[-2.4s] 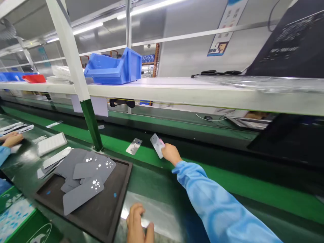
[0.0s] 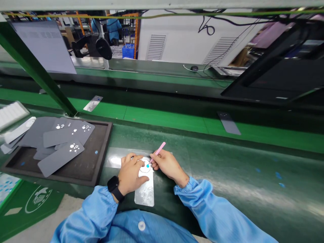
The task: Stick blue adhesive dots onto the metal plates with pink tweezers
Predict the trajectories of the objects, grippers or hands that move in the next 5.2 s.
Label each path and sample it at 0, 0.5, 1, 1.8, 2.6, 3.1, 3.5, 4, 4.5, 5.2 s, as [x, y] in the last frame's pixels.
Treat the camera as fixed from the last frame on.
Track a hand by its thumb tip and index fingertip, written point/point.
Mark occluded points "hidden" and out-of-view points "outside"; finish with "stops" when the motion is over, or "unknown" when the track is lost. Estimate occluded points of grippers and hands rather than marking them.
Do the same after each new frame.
pink tweezers: [158, 151] [159, 151] [162, 152] [163, 163] [163, 166] [164, 165] [147, 154] [160, 103] [193, 130] [177, 153]
gray and silver metal plate: [144, 182] [145, 182] [146, 182] [147, 180] [147, 180] [147, 180] [143, 187] [145, 116] [129, 111] [129, 111]
gray and silver metal plate: [61, 159] [61, 159] [61, 159] [61, 159] [61, 159] [61, 159] [61, 159] [64, 154] [52, 142] [142, 180]
left hand: [147, 180]/[145, 168] [147, 180]/[148, 169] [146, 179]/[149, 169] [146, 178]/[148, 168] [147, 178]/[148, 168] [147, 178]/[147, 168] [152, 185]/[145, 166] [67, 159]/[65, 147] [46, 150]/[50, 144] [130, 168]/[137, 166]
right hand: [149, 154]/[151, 158] [150, 155]/[151, 158] [150, 155]/[153, 158] [151, 162]/[150, 167] [152, 164]/[151, 168] [155, 163]/[154, 168] [147, 162]/[147, 161] [151, 112]/[154, 110] [177, 137]/[177, 136] [165, 154]/[166, 155]

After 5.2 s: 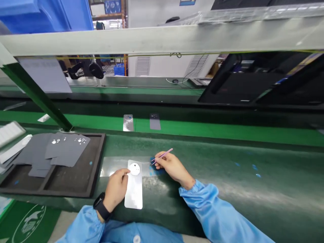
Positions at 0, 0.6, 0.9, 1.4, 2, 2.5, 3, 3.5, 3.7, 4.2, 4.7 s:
pink tweezers: [164, 155] [158, 154] [159, 152] [145, 156] [145, 156] [146, 157] [150, 161] [150, 170] [150, 171] [151, 174] [137, 162]
gray and silver metal plate: [134, 185] [139, 190] [140, 190] [138, 191] [137, 191] [137, 191] [138, 191] [138, 190] [138, 190] [137, 191] [138, 194]
left hand: [123, 175]/[130, 172] [137, 185]/[136, 171] [139, 188]/[137, 173] [139, 189]/[136, 177] [139, 188]/[135, 175] [138, 187]/[139, 178] [137, 185]/[140, 177] [136, 186]/[140, 177] [137, 186]/[140, 177] [137, 186]/[140, 177] [139, 188]/[136, 175]
right hand: [153, 157]/[154, 159] [150, 159]/[152, 161] [149, 157]/[154, 161] [137, 163]/[139, 166] [138, 163]/[140, 166] [139, 164]/[140, 166] [140, 166]/[142, 169] [139, 170]/[140, 175] [140, 171]/[140, 177] [141, 173]/[142, 179] [143, 166]/[139, 169]

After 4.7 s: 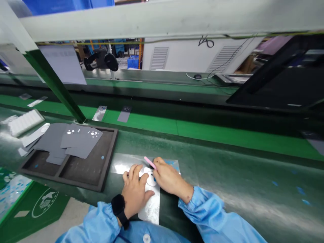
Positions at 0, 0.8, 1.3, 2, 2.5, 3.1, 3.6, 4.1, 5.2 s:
pink tweezers: [150, 163] [157, 104] [214, 147] [178, 164] [175, 163] [172, 159] [166, 157] stops
gray and silver metal plate: [150, 197] [157, 111] [152, 106] stops
gray and silver metal plate: [125, 114] [118, 109] [118, 104] [148, 177] [151, 181] [151, 182] [151, 185] stops
left hand: [150, 190]/[147, 176] [120, 123]/[118, 117] [124, 111]/[121, 108] [138, 184]/[140, 182] [143, 182]/[144, 172] [149, 183]/[148, 169] [150, 184]/[150, 171] [151, 184]/[151, 174] [149, 184]/[154, 174]
right hand: [156, 168]/[152, 170] [156, 109]/[155, 111] [204, 151]/[196, 151] [167, 167]/[168, 168] [165, 167]/[166, 170] [160, 161]/[163, 167] [157, 161]/[158, 165] stops

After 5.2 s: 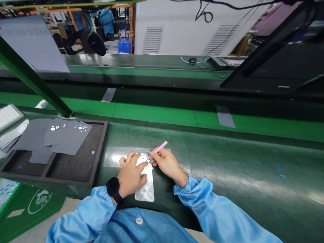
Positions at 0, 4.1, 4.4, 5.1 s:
pink tweezers: [158, 149] hidden [132, 144] [137, 143]
gray and silver metal plate: [144, 178] hidden [100, 94] [100, 94]
gray and silver metal plate: [76, 138] [65, 140] [46, 139] [123, 166]
left hand: [143, 175]/[148, 165] [56, 130]/[54, 128] [34, 143]/[40, 138] [108, 156]/[117, 156]

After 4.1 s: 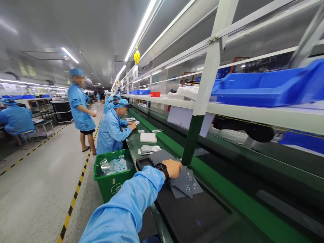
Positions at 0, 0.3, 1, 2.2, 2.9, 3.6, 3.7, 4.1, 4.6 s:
gray and silver metal plate: [183, 181] [180, 172] outside outside outside outside outside outside outside
left hand: [184, 169]/[181, 166] [178, 168]/[181, 168] outside outside outside outside outside outside outside

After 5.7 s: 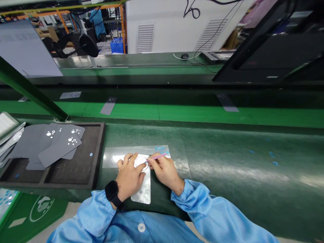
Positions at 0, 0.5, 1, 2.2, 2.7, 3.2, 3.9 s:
pink tweezers: [157, 157] [160, 160] [165, 156] [83, 109] [92, 94] [142, 188] [173, 140]
gray and silver metal plate: [141, 180] [141, 179] [141, 180] [127, 111] stops
gray and silver metal plate: [108, 105] [108, 105] [108, 105] [82, 105] [84, 98] [96, 206] [144, 188]
right hand: [148, 158]/[148, 163] [149, 160]/[148, 165] [154, 156]/[153, 160] [89, 110]/[81, 109] [98, 101]/[95, 102] [129, 176]/[132, 179] [163, 140]/[163, 145]

